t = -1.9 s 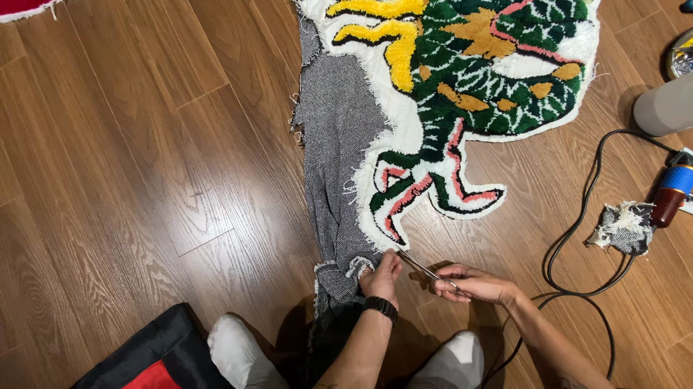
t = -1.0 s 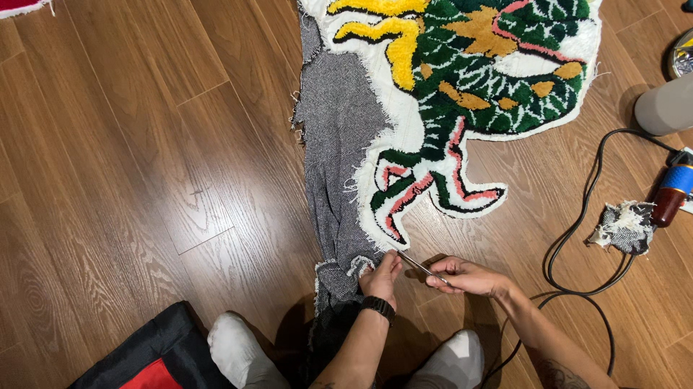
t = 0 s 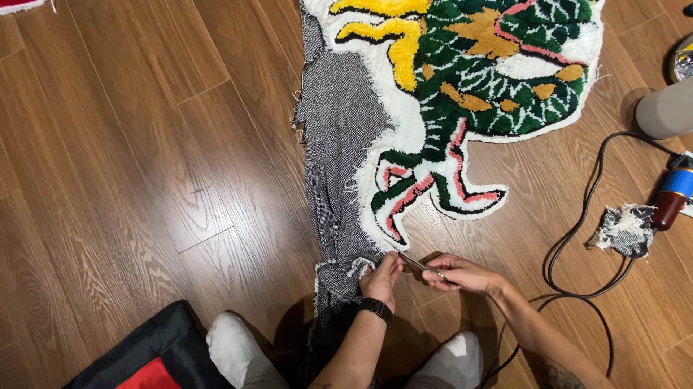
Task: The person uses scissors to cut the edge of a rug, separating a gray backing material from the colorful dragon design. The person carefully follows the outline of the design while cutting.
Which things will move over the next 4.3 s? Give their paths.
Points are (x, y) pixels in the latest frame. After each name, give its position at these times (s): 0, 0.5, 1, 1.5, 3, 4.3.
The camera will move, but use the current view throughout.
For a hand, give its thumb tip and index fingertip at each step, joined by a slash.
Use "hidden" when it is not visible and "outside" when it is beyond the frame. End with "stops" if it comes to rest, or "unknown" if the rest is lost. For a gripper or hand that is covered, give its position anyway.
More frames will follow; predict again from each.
metal scissors: (422, 267) (421, 267) (419, 264) (415, 263) (406, 263) (390, 258)
left hand: (401, 252)/(389, 262) (400, 251)/(388, 261) (390, 242)/(377, 264) (389, 243)/(382, 258) (384, 239)/(370, 261) (371, 234)/(366, 260)
right hand: (422, 275)/(434, 286) (418, 278)/(434, 283) (417, 270)/(429, 282) (412, 270)/(425, 280) (399, 267)/(413, 279) (387, 263)/(393, 277)

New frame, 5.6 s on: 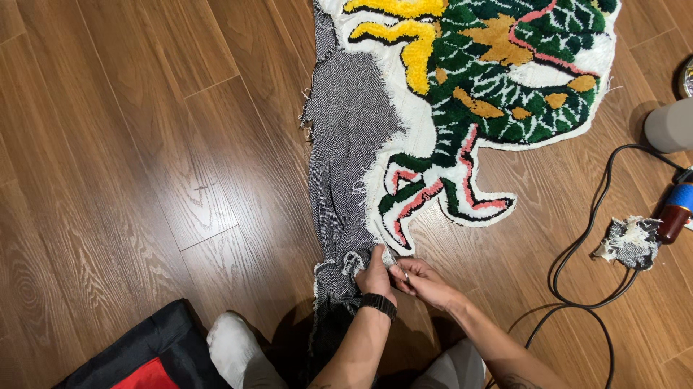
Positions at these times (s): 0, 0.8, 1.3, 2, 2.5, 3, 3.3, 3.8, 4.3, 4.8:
metal scissors: (396, 265) (390, 260) (392, 262) (392, 256) (391, 257) (384, 260) (382, 259) (383, 258) (384, 255) (382, 249)
left hand: (386, 246)/(380, 265) (374, 216)/(370, 229) (371, 236)/(372, 229) (365, 256)/(369, 238) (359, 246)/(367, 229) (362, 247)/(369, 232) (358, 241)/(369, 232) (359, 246)/(371, 230) (355, 242)/(372, 229) (354, 240)/(372, 228)
right hand: (390, 265)/(398, 281) (388, 266)/(390, 281) (389, 267)/(389, 281) (398, 266)/(399, 281) (396, 267)/(396, 281) (378, 265)/(379, 281) (377, 265)/(384, 280) (376, 261)/(381, 281) (378, 259)/(384, 274) (375, 250)/(380, 266)

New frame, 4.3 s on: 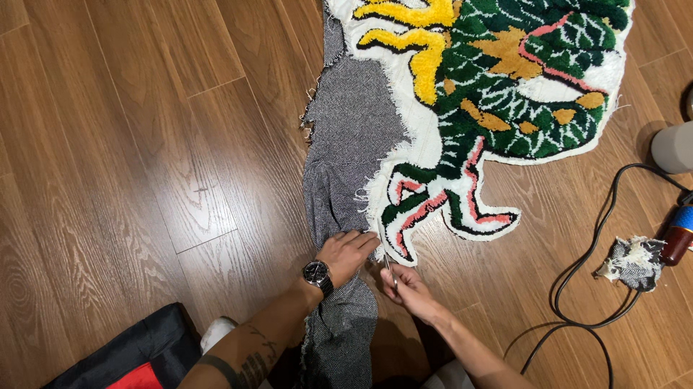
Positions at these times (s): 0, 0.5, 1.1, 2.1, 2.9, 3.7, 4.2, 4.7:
metal scissors: (390, 268) (389, 262) (388, 258) (379, 244) (394, 278) (377, 256) (374, 247) (372, 240)
left hand: (360, 252)/(378, 241) (360, 251)/(379, 240) (364, 250)/(380, 238) (360, 231)/(360, 213) (367, 230)/(358, 211) (366, 233)/(358, 219) (364, 222)/(368, 217) (366, 224)/(369, 216)
right hand: (384, 272)/(390, 288) (382, 263)/(386, 279) (382, 255)/(378, 273) (381, 252)/(373, 269) (395, 296)/(397, 311) (380, 277)/(376, 302) (373, 267)/(365, 288) (369, 252)/(360, 273)

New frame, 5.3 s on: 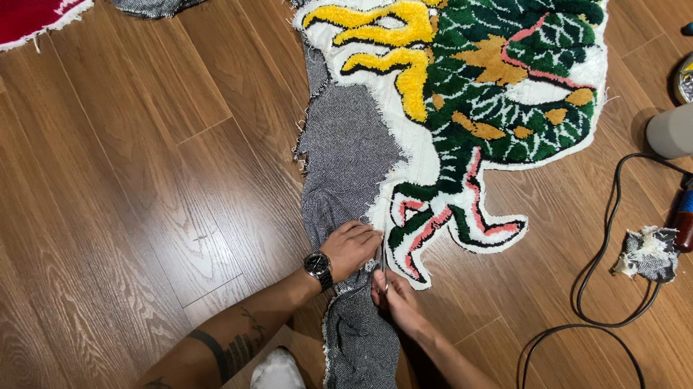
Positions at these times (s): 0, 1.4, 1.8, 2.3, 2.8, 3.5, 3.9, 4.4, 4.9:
metal scissors: (383, 263) (379, 257) (377, 254) (376, 253) (376, 250) (381, 246) (384, 242) stops
left hand: (376, 249)/(380, 239) (374, 247)/(371, 243) (373, 247)/(369, 245) (373, 248)/(369, 244) (370, 247)/(368, 243) (373, 234)/(377, 222) (373, 235)/(374, 225) (370, 232)/(369, 229) (368, 231)/(368, 227)
right hand: (380, 275)/(375, 295) (377, 263)/(359, 280) (372, 263)/(361, 280) (370, 262)/(359, 280) (371, 257)/(363, 274) (381, 255)/(368, 277) (386, 252)/(376, 273) (381, 249)/(379, 271) (378, 250)/(384, 269)

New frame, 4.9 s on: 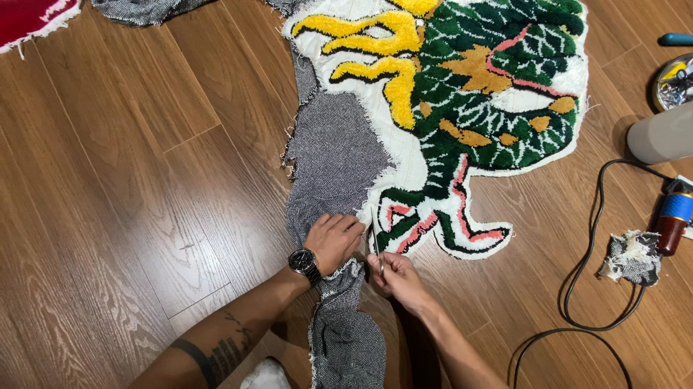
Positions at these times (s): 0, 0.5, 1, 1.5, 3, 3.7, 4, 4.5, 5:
metal scissors: (377, 247) (376, 244) (371, 248) (374, 246) (368, 238) (367, 234) stops
left hand: (359, 237)/(359, 233) (360, 235)/(359, 231) (362, 226)/(362, 205) (361, 216)/(368, 210) (359, 220)/(362, 213) (357, 227)/(368, 216) (355, 227)/(370, 212) (355, 225)/(367, 214) (354, 225)/(363, 218)
right hand: (369, 256)/(376, 275) (369, 249)/(375, 268) (376, 265)/(366, 287) (381, 261)/(369, 281) (370, 240)/(357, 261) (363, 236)/(356, 257) (363, 235)/(358, 256) (361, 232)/(357, 252) (358, 229)/(357, 248)

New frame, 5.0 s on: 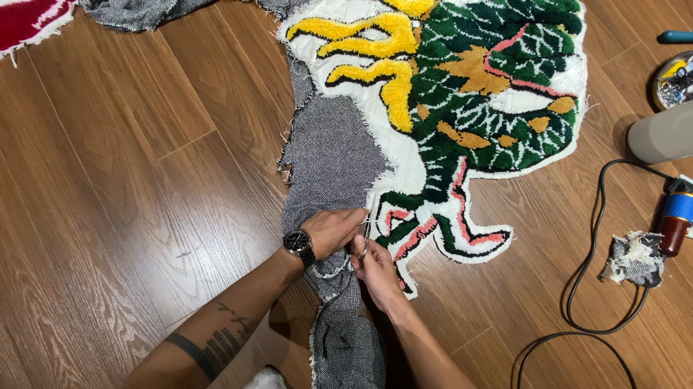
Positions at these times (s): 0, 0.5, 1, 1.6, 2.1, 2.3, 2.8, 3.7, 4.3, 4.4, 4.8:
metal scissors: (366, 234) (365, 231) (365, 244) (417, 218) (422, 216) (433, 221) (479, 237) (428, 283) (420, 268) stops
tufted dragon rug with gray backing: (433, 144) (433, 143) (434, 143) (435, 145) (436, 144) (441, 148) (447, 158) stops
left hand: (353, 230)/(363, 223) (354, 228)/(360, 223) (359, 218)/(366, 198) (361, 199)/(356, 144) (336, 211)/(325, 148) (343, 224)/(331, 161) (388, 247)/(366, 207) (402, 262)/(404, 255) (402, 266)/(419, 238) (405, 262)/(416, 238) (407, 262)/(413, 240)
right hand: (358, 234)/(356, 254) (358, 230)/(355, 249) (365, 263)/(350, 280) (400, 237)/(423, 226) (404, 244)/(433, 225) (422, 255)/(448, 229) (470, 272)/(489, 244) (425, 303)/(416, 321) (420, 278)/(404, 295) (420, 279)/(404, 295) (416, 277)/(414, 297)

